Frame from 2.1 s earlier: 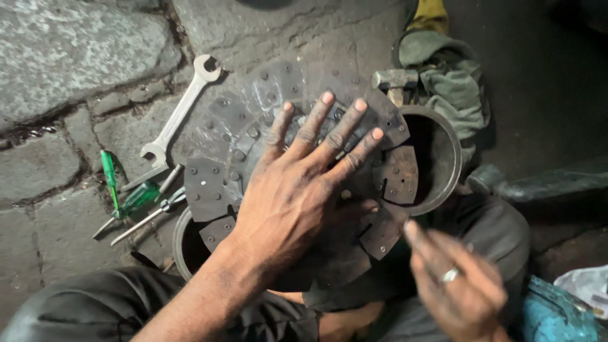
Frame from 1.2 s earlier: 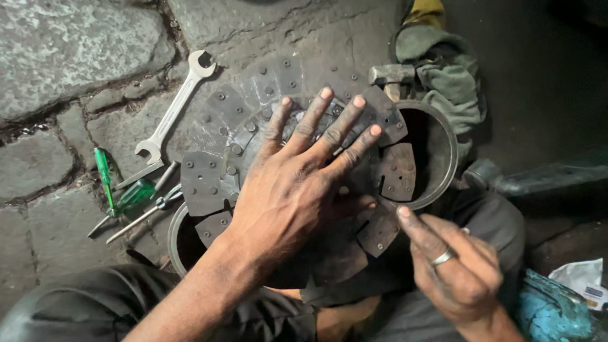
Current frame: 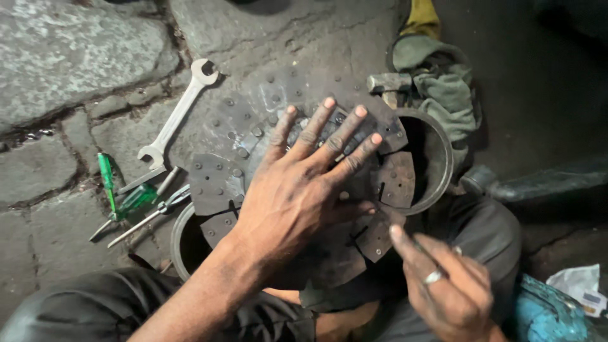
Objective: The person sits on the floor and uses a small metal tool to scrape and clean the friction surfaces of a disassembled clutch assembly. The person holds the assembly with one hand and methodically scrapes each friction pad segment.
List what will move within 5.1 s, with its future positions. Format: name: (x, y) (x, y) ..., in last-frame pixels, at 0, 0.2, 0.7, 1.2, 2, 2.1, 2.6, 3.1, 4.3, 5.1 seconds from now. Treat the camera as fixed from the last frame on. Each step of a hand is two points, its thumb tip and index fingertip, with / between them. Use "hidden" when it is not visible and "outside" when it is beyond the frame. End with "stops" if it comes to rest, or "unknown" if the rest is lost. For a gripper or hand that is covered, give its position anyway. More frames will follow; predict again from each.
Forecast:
segmented clutch disc: (302, 177) (300, 173) (303, 177) (305, 180) (304, 177) (305, 179) (306, 179) (305, 180) (305, 180) (322, 192)
green utility knife: (417, 251) (415, 239) (418, 243) (412, 247) (420, 234) (419, 249) (417, 253) (424, 252) (411, 263) (400, 303)
left hand: (369, 210)/(378, 132) (370, 210)/(380, 133) (370, 212)/(381, 135) (368, 213)/(379, 134) (371, 215)/(381, 137) (371, 216)/(382, 136) (370, 215)/(381, 137) (371, 214)/(381, 135) (372, 218)/(383, 139) (339, 128)/(321, 50)
right hand: (414, 242)/(403, 223) (409, 241)/(399, 219) (413, 242)/(400, 221) (409, 239)/(396, 218) (417, 241)/(405, 219) (416, 245)/(406, 225) (415, 247)/(404, 226) (419, 250)/(413, 229) (407, 266)/(399, 250) (397, 298)/(400, 291)

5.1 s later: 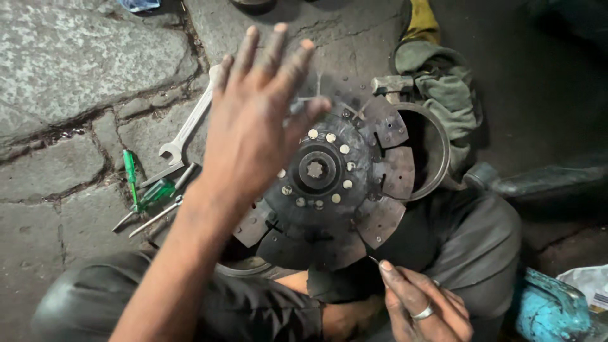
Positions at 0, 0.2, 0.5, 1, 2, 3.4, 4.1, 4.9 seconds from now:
segmented clutch disc: (314, 171) (321, 172) (320, 175) (319, 175) (319, 174) (304, 167) (288, 176) (292, 162)
green utility knife: (391, 276) (393, 277) (397, 269) (406, 256) (412, 256) (404, 289) (415, 248) (405, 211)
left hand: (328, 113)/(308, 47) (315, 70)/(298, 70) (260, 87)/(247, 103) (252, 106)/(234, 115) (261, 119)/(243, 110) (198, 137)/(214, 128) (203, 216)/(193, 236) (343, 196)/(342, 123)
right hand: (390, 273)/(390, 263) (390, 277)/(390, 266) (385, 267)/(386, 253) (398, 251)/(393, 235) (404, 253)/(399, 240) (397, 292)/(397, 272) (407, 249)/(410, 241) (401, 219)/(395, 194)

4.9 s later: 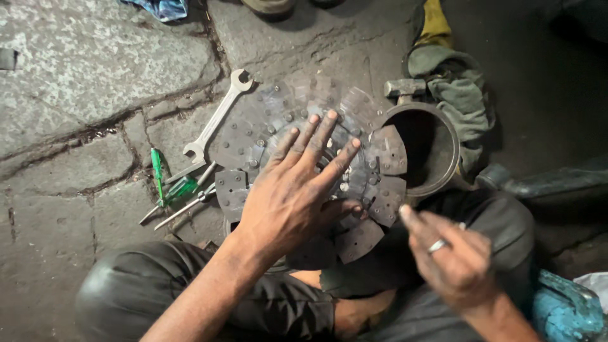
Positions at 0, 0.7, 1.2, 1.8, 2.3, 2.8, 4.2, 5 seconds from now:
right hand: (414, 232)/(409, 208) (419, 233)/(413, 211) (417, 231)/(410, 213) (422, 232)/(408, 212) (427, 244)/(402, 211) (431, 236)/(408, 207) (432, 241)/(412, 212) (424, 247)/(404, 214)

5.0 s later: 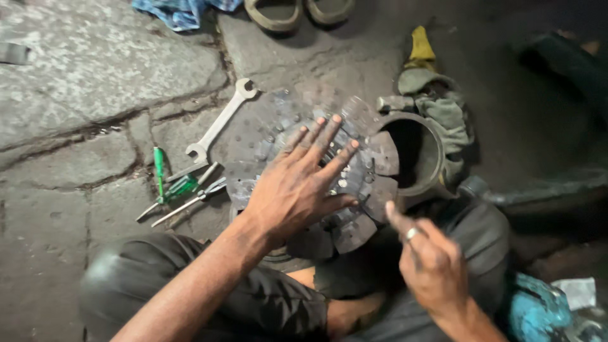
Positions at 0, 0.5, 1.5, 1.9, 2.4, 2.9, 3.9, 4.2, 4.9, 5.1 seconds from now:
segmented clutch disc: (311, 172) (314, 174) (307, 173) (309, 173) (308, 174) (310, 171) (309, 172) (317, 173) (344, 188) (344, 186)
green utility knife: (401, 223) (404, 227) (395, 223) (391, 222) (387, 226) (400, 217) (408, 208) (440, 213) (424, 241) (424, 238)
left hand: (353, 203)/(354, 139) (354, 203)/(354, 141) (351, 203)/(348, 141) (351, 205)/(348, 143) (351, 205)/(348, 143) (351, 203)/(348, 141) (351, 206)/(351, 141) (244, 196)/(225, 157) (247, 239)/(241, 204) (242, 240)/(238, 207)
right hand: (410, 238)/(392, 207) (416, 230)/(394, 205) (404, 242)/(385, 202) (396, 233)/(383, 198) (394, 233)/(382, 200) (404, 219)/(393, 190) (409, 212)/(399, 187) (435, 215)/(434, 191) (404, 224)/(412, 225) (408, 224)/(417, 224)

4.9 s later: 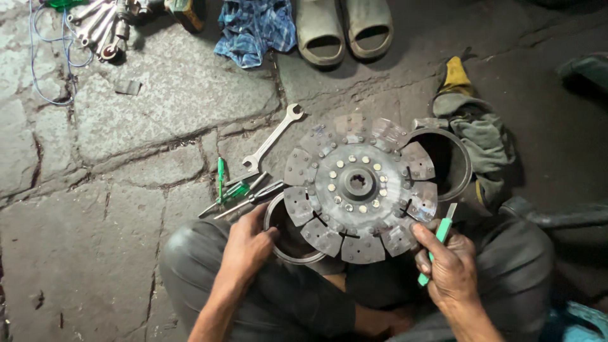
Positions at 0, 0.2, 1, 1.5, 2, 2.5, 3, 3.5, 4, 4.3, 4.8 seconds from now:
segmented clutch disc: (360, 186) (361, 186) (347, 179) (322, 170) (331, 170) (333, 169) (337, 169) (337, 172) (336, 173) (331, 171) (329, 172)
green utility knife: (437, 245) (438, 244) (379, 257) (372, 251) (368, 242) (375, 250) (370, 250) (370, 253) (374, 244) (372, 221) (373, 227)
round metal ring housing: (298, 228) (297, 226) (289, 217) stops
left hand: (277, 229)/(275, 201) (273, 230)/(273, 204) (338, 144)/(325, 108) (335, 153)/(337, 115) (345, 159)/(350, 122) (344, 159)/(350, 122) (345, 157)/(351, 121) (346, 158)/(352, 123) (345, 156)/(350, 124) (340, 156)/(345, 124) (339, 156)/(345, 125)
right hand: (418, 228)/(426, 230) (422, 231)/(432, 231) (373, 262)/(386, 231) (375, 262)/(367, 236) (368, 251)/(362, 229) (379, 270)/(369, 242) (375, 269)/(364, 240) (373, 269)/(365, 240) (371, 251)/(362, 227) (370, 228)/(364, 207) (372, 232)/(365, 208)

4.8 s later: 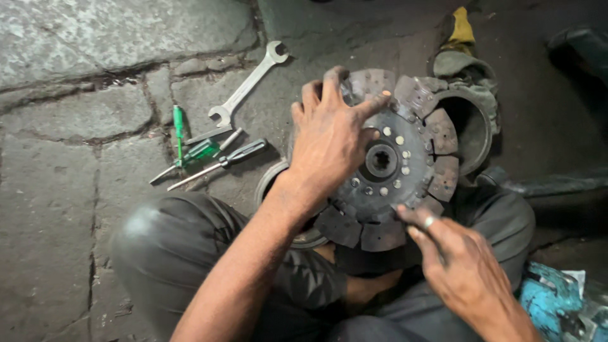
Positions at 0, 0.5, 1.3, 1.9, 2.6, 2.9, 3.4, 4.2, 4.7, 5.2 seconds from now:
green utility knife: (413, 225) (415, 219) (416, 215) (421, 207) (438, 202) (438, 203) (416, 222) (404, 230) (399, 225) (399, 222)
right hand: (412, 231)/(402, 202) (414, 220)/(406, 197) (414, 216)/(405, 193) (420, 222)/(414, 203) (430, 206)/(424, 186) (431, 211)/(424, 190) (415, 230)/(408, 207) (399, 228)/(394, 207) (395, 224)/(391, 204) (396, 227)/(393, 209)

